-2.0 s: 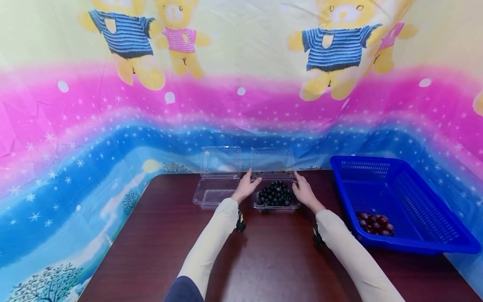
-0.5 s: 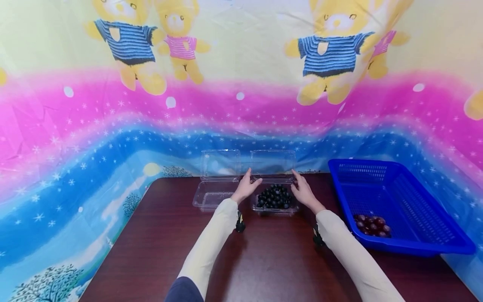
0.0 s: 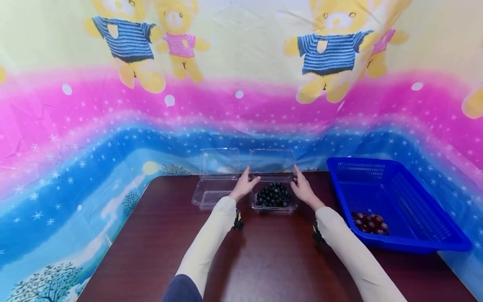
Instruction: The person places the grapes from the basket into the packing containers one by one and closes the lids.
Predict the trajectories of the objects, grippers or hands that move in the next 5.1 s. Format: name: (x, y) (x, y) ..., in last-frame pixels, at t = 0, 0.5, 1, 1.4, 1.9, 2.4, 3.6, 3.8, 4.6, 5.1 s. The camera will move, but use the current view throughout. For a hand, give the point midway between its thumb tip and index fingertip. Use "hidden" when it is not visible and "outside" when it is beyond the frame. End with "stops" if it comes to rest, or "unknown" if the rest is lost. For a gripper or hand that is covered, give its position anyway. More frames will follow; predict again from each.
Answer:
right hand: (296, 173) (297, 172) (297, 170) (298, 168) (298, 165) (298, 164) (300, 160) stops

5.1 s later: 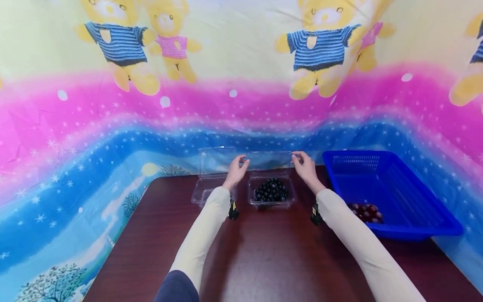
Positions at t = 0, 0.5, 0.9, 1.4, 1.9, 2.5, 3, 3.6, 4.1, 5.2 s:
left hand: (250, 158) (249, 158) (249, 158) (248, 158) (248, 158) (250, 161) (249, 161) (248, 163) (249, 166) (251, 168)
right hand: (295, 154) (295, 155) (295, 155) (295, 154) (295, 156) (295, 158) (295, 159) (297, 163) (295, 165) (295, 167)

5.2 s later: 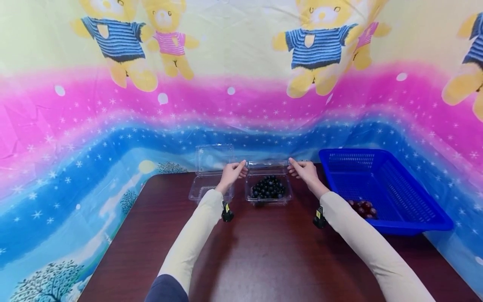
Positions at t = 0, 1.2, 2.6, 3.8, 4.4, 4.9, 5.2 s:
left hand: (248, 166) (249, 169) (249, 175) (249, 181) (249, 184) stops
right hand: (292, 164) (293, 169) (294, 175) (294, 179) (294, 182) (295, 185) (295, 187)

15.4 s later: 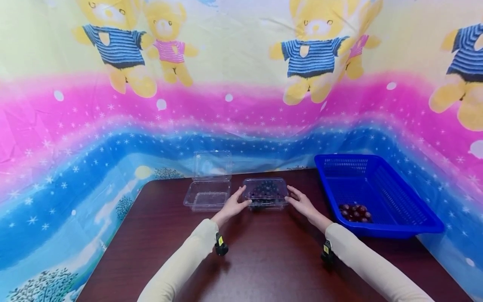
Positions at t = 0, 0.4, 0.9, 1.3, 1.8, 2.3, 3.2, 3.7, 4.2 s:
clear plastic clamshell container of dark grapes: (266, 193) (265, 192) (265, 192) (265, 191) (264, 190) (263, 187) (263, 185) stops
right hand: (290, 192) (285, 196) (285, 198) (284, 198) (284, 196) (283, 193) (282, 189) (281, 187) (280, 184)

